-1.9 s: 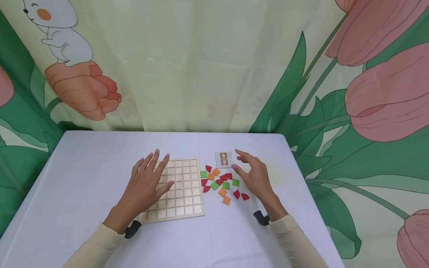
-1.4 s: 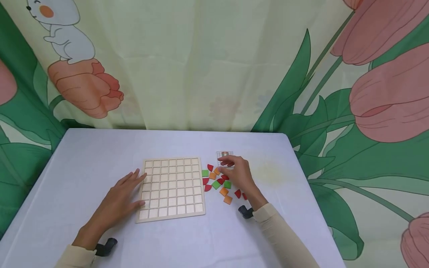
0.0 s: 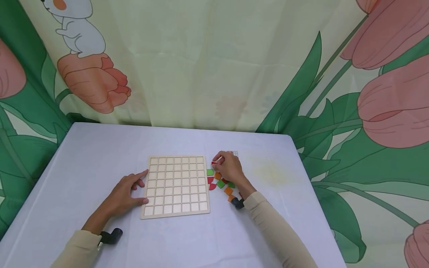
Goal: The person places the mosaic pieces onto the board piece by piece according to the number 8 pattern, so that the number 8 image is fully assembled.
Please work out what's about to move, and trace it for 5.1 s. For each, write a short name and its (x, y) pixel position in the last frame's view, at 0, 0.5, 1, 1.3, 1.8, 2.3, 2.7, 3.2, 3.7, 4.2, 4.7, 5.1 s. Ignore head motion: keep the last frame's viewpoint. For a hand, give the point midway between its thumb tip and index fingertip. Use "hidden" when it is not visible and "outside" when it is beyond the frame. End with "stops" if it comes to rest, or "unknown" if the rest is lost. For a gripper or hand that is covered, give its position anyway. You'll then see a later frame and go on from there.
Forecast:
red quarter-circle tile: (214, 163) (199, 164) (183, 164) (174, 167) (170, 168) stops
orange square tile: (223, 171) (223, 171) (223, 171) (223, 171) (223, 171) (223, 171) (223, 171) (223, 171) (223, 171) (222, 169) (202, 165) (187, 166)
right hand: (214, 164) (199, 163) (185, 163) (177, 165) (173, 166) (174, 166) (185, 164) (214, 166) (224, 172) (223, 169) (204, 165) (190, 165)

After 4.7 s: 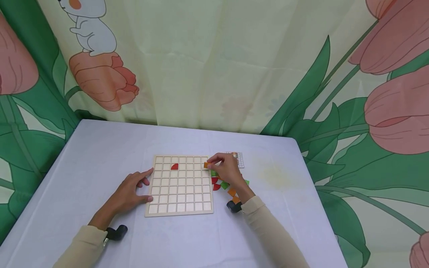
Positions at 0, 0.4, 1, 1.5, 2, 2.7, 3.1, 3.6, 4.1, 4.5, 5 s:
orange square tile: (207, 165) (192, 165) (182, 166) stops
red quarter-circle tile: (214, 180) (214, 180) (214, 180) (214, 180) (214, 180) (214, 180) (216, 181) (216, 173) (213, 172) (211, 171) (207, 171)
right hand: (209, 165) (195, 164) (185, 165) (186, 167) (202, 167) (216, 178) (216, 183) (217, 174) (211, 175) (210, 171) (209, 167)

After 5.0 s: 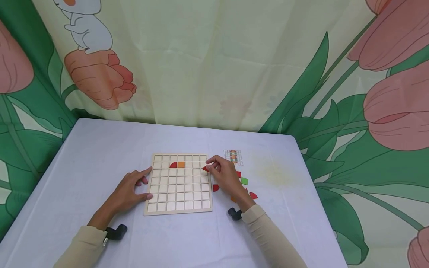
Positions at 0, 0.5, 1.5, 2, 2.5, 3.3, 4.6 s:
red quarter-circle tile: (206, 169) (198, 168) (189, 165) stops
right hand: (207, 166) (202, 169) (191, 164) (191, 165) (194, 163) (219, 168) (224, 177)

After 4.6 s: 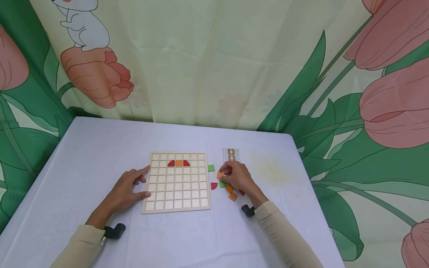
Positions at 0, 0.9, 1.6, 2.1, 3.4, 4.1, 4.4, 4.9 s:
green square tile: (211, 168) (211, 166) (202, 167) (180, 169) (170, 170) stops
right hand: (222, 176) (212, 169) (203, 169) (180, 172) (174, 172) (198, 173) (213, 178) (223, 185)

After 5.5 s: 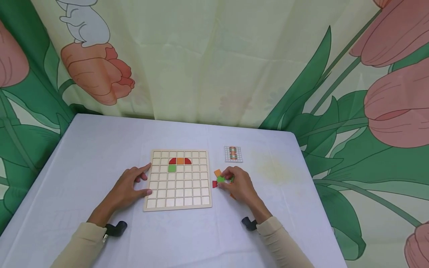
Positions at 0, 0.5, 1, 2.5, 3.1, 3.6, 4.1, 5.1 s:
green square tile: (221, 179) (203, 176) (191, 170) (188, 168) stops
right hand: (222, 182) (204, 178) (192, 172) (193, 168) (212, 168) (226, 169) (237, 169) (241, 172)

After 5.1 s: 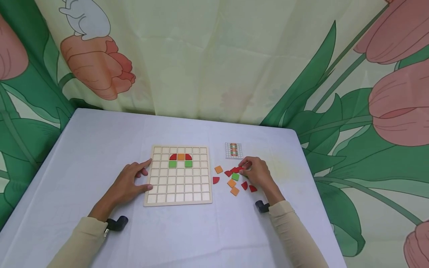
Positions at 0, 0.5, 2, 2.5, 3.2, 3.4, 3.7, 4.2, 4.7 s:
red quarter-circle tile: (241, 167) (240, 162) (186, 169) (175, 171) stops
right hand: (242, 169) (240, 163) (188, 169) (178, 171) (176, 171) (176, 171) (176, 171) (176, 170) (190, 166)

